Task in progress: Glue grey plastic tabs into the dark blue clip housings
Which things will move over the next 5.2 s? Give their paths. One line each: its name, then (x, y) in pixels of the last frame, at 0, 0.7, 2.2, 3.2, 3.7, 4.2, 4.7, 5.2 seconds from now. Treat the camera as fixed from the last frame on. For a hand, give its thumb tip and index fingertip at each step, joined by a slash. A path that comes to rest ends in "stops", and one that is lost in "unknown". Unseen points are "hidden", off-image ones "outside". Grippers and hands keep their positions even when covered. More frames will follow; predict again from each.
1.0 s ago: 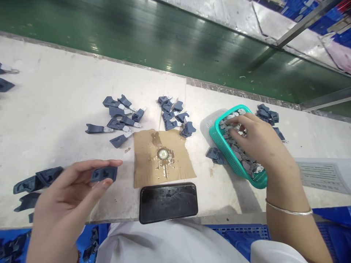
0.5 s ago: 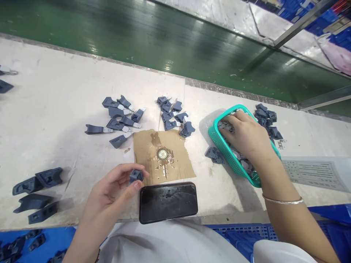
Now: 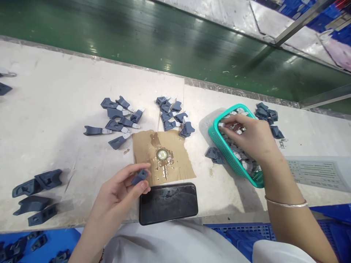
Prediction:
dark blue clip housing: (140, 177) (150, 172) (153, 176) (152, 175) (151, 177) (154, 180) (154, 178) (155, 173)
grey plastic tab: (222, 125) (171, 149) (168, 157) (159, 171) (157, 172) (164, 171) (163, 171) (165, 174)
left hand: (144, 176)/(148, 169) (152, 172)/(154, 167) (149, 175)/(160, 179) (152, 172)/(154, 188) (152, 170)/(153, 188) (160, 179)/(159, 186) (161, 176)/(157, 190) (161, 177)/(168, 173)
right hand: (221, 128)/(221, 128) (171, 153)/(164, 149) (168, 160)/(164, 155) (160, 173)/(156, 172) (156, 175)/(153, 174) (162, 172)/(164, 172) (163, 171)/(164, 174) (165, 182)/(165, 179)

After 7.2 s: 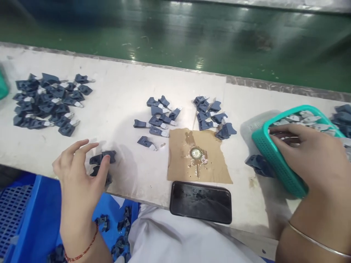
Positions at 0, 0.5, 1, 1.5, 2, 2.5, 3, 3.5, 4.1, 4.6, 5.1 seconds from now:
dark blue clip housing: (109, 156) (130, 157) (153, 158) (179, 159) (181, 161) (181, 164) (183, 163) (187, 167) (188, 168) (187, 168) (201, 172)
grey plastic tab: hidden (272, 132) (283, 136) (209, 151) (197, 154) (196, 153) (205, 153) (205, 160) (200, 161) (195, 164) (205, 163)
right hand: (271, 140)/(265, 134) (271, 132)/(272, 133) (286, 129)/(286, 135) (208, 149)/(219, 160) (198, 154)/(209, 166) (198, 151)/(209, 165) (203, 146)/(210, 158) (202, 149)/(213, 163) (199, 152)/(211, 167) (196, 156)/(207, 172) (191, 188)/(196, 150)

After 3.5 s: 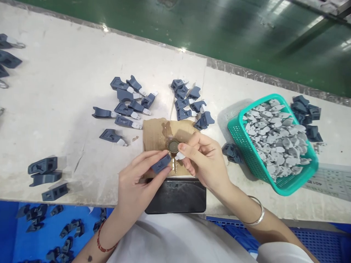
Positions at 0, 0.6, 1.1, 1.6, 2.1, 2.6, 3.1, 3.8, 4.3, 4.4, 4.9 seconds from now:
dark blue clip housing: (161, 164) (163, 165) (161, 165) (174, 171) (175, 172) (121, 123) (125, 126) stops
dark blue clip housing: (43, 166) (43, 166) (43, 166) (43, 166) (43, 166) (43, 166) (43, 166) (68, 157) (82, 158) (114, 168) (152, 167)
grey plastic tab: (180, 156) (175, 157) (170, 160) (177, 160) (177, 157) (134, 117) stops
grey plastic tab: hidden hidden hidden hidden hidden hidden (263, 122) (200, 140) (178, 148) stops
left hand: (165, 166)/(170, 155) (169, 166)/(168, 159) (167, 167)/(169, 161) (179, 169)/(176, 166) (181, 165)/(182, 169) (131, 126)/(125, 112) (74, 166)/(43, 141) (78, 164)/(64, 145) (85, 163)/(74, 151) (122, 168)/(109, 157) (156, 171)/(153, 160)
right hand: (176, 144)/(189, 158) (173, 148)/(186, 164) (170, 152)/(182, 169) (162, 192)/(166, 148) (166, 177)/(166, 151) (255, 128)/(248, 123) (260, 122)/(256, 116) (196, 141)/(199, 139) (179, 150)/(177, 149) (178, 152)/(175, 150) (177, 151)/(173, 150)

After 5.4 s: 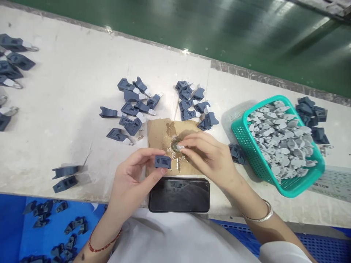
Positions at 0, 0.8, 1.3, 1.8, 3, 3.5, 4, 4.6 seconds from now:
dark blue clip housing: (162, 162) (163, 161) (166, 164) (166, 170) (124, 144) (119, 143) stops
dark blue clip housing: (66, 172) (66, 172) (66, 172) (66, 172) (66, 172) (66, 172) (91, 174) hidden
grey plastic tab: (180, 147) (185, 158) (180, 161) (179, 167) (136, 140) (130, 136) stops
left hand: (165, 164)/(164, 156) (169, 160)/(164, 158) (170, 162)/(169, 161) (172, 166)/(170, 166) (127, 145)/(128, 137) unknown
right hand: (181, 149)/(177, 148) (189, 158)/(188, 158) (184, 161)/(182, 160) (181, 168)/(179, 168) unknown

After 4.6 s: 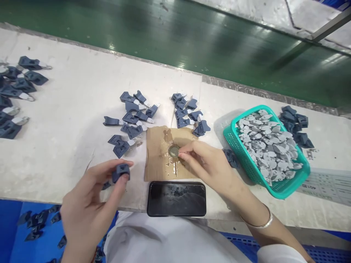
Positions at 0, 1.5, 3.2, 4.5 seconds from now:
dark blue clip housing: hidden (162, 168) (74, 154) (74, 154)
dark blue clip housing: (106, 186) (106, 186) (106, 186) (152, 164)
grey plastic tab: (180, 154) (174, 163) (85, 145) (85, 145)
grey plastic tab: hidden hidden (243, 130) (175, 150)
right hand: (181, 154)/(182, 160) (176, 158)/(175, 160) (244, 133)/(240, 130) (178, 151)/(171, 151)

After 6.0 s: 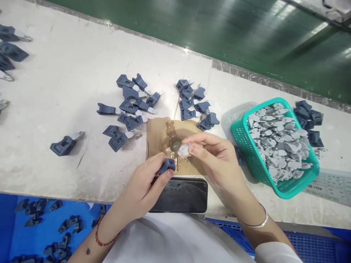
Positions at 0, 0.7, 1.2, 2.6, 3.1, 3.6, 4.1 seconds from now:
dark blue clip housing: (166, 167) (168, 167) (169, 166) hidden (124, 162) (112, 172) (115, 174)
grey plastic tab: (184, 150) (176, 147) (182, 146) (181, 170) (127, 164) hidden hidden
right hand: (185, 146)/(183, 144) (180, 148)/(174, 147) (183, 144)/(181, 143) (181, 173)/(179, 175) (198, 200)/(190, 207) (172, 204)/(167, 184) (172, 204)/(166, 189)

